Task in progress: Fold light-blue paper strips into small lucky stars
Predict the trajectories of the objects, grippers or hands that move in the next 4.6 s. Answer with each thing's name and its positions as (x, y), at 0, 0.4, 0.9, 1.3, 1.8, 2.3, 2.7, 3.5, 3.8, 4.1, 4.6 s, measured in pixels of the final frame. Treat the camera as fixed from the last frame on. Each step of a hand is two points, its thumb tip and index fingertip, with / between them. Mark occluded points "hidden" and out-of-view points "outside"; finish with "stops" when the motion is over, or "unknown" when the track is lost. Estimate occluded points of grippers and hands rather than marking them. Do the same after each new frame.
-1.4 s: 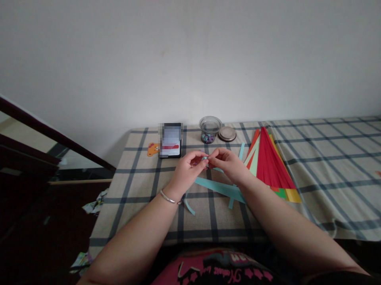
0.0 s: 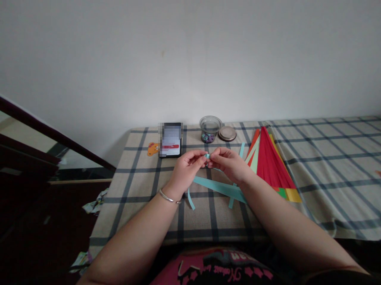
left hand: (207, 158)/(207, 154) (209, 159)/(206, 157) (208, 160)/(207, 156) (205, 156)/(205, 156) (206, 155)/(205, 154) (209, 160)/(208, 159) (207, 159)/(211, 156) (206, 159)/(205, 158) (205, 159)/(203, 156) (202, 157)/(201, 155) (209, 162)/(208, 162)
right hand: (212, 156)/(214, 160) (210, 156)/(213, 159) (209, 155)/(213, 159) (211, 154)/(212, 159) (210, 155)/(210, 160) (209, 157)/(208, 161) (208, 159)/(207, 160) (210, 156)/(212, 157) (207, 156)/(212, 157) (209, 154)/(205, 158) (212, 155)/(212, 159)

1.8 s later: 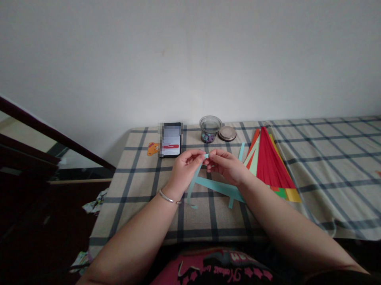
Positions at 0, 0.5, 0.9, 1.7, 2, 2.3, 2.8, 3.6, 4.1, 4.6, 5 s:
light-blue paper strip: (204, 158) (207, 160) (207, 161) (208, 157) (206, 155) (207, 152) (213, 152) (214, 152) (216, 149) (217, 149) (215, 152)
left hand: (206, 156)/(205, 154) (209, 160)/(208, 159) (207, 159)/(211, 156) (206, 159)/(205, 158) (205, 159)/(203, 156) (202, 157)/(201, 155) (209, 162)/(208, 162) (209, 161)/(207, 157) stops

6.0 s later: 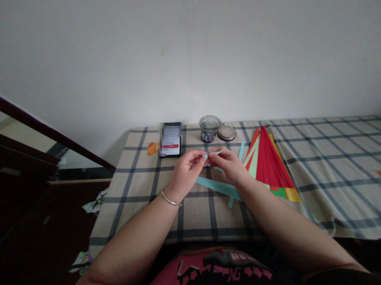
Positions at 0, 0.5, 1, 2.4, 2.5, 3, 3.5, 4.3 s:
light-blue paper strip: (208, 156) (208, 157) (214, 155) (216, 152) (216, 152) (215, 153) (214, 156) (208, 158)
left hand: (206, 158)/(206, 156) (207, 157)/(207, 156) (208, 158)/(212, 156) (206, 159)/(209, 154) (206, 159)/(209, 154) (206, 158)/(210, 154) (208, 158)/(213, 153) (207, 161)/(213, 150)

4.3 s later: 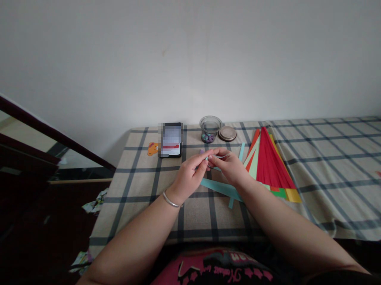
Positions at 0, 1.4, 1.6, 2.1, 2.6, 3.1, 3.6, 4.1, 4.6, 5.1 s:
light-blue paper strip: (208, 158) (208, 159) (215, 156) stops
left hand: (208, 162)/(214, 151) (206, 158)/(209, 156) (206, 158)/(211, 156) (207, 158)/(205, 148) (207, 160)/(208, 156) (206, 157)/(207, 156) (208, 158)/(208, 156) (207, 159)/(209, 157) (210, 161)/(213, 152) (207, 158)/(210, 152)

